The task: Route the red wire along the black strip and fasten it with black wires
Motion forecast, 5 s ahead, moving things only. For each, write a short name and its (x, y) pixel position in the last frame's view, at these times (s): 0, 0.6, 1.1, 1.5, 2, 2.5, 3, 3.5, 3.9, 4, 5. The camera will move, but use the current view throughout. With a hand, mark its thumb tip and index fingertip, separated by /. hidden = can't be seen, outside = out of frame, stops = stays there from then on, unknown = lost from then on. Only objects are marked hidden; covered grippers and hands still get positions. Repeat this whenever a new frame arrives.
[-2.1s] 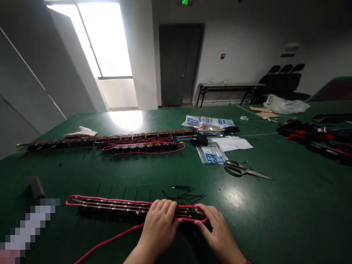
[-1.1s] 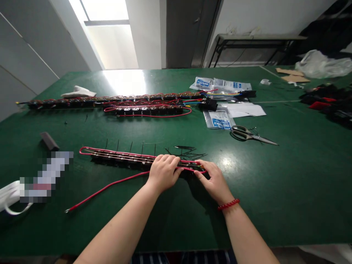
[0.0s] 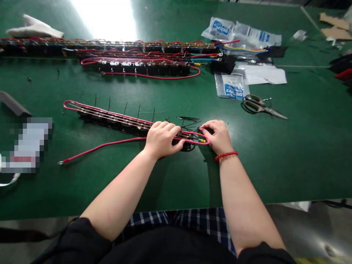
black strip with metal rails: (136, 129) (140, 127) (142, 126) (142, 125) (142, 125) (139, 126) (138, 131) (136, 143) (133, 156) stops
long red wire: (136, 120) (139, 118) (142, 117) (143, 118) (143, 118) (139, 119) (138, 122) (136, 135) (133, 147) stops
short black tie wire: hidden hidden (188, 118) (194, 109) (196, 108) (215, 116) (221, 170) (200, 167) (196, 169) (197, 169) hidden
left hand: (185, 139)/(180, 131) (186, 139)/(181, 131) (186, 139)/(182, 131) (186, 139)/(182, 130) (186, 138)/(182, 130) (186, 139)/(182, 130) (187, 142)/(182, 132) (191, 151)/(183, 139) (191, 158)/(184, 142) (192, 158)/(184, 142) (188, 165)/(184, 147)
right hand: (201, 127)/(201, 129) (190, 115)/(189, 113) (190, 118)/(190, 118) (197, 109)/(196, 110) (198, 108)/(199, 110) (227, 100)/(227, 104) (216, 169)/(215, 168) (205, 171)/(204, 171) (200, 171)/(200, 173) (202, 172)/(202, 170) (203, 166)/(203, 150)

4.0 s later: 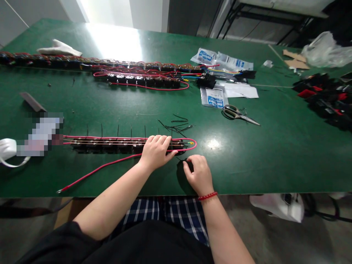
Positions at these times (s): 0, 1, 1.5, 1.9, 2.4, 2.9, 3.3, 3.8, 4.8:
left hand: (177, 150)/(172, 138) (175, 156)/(172, 142) (174, 154)/(171, 143) (168, 152)/(167, 141) (165, 151)/(165, 141) stops
right hand: (186, 162)/(186, 162) (186, 157)/(187, 145) (185, 156)/(187, 146) (185, 154)/(186, 147) (184, 154)/(186, 147) (184, 154)/(185, 145) stops

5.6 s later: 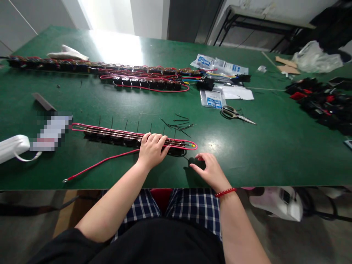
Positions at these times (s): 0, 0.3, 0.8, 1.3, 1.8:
left hand: (169, 146)/(168, 138) (169, 146)/(168, 138) (169, 146)/(168, 137) (170, 147)/(168, 137) (177, 162)/(176, 157)
right hand: (192, 163)/(195, 158) (194, 166)/(195, 164) (196, 161)/(196, 162) (189, 161)/(189, 161) (189, 162)/(189, 160)

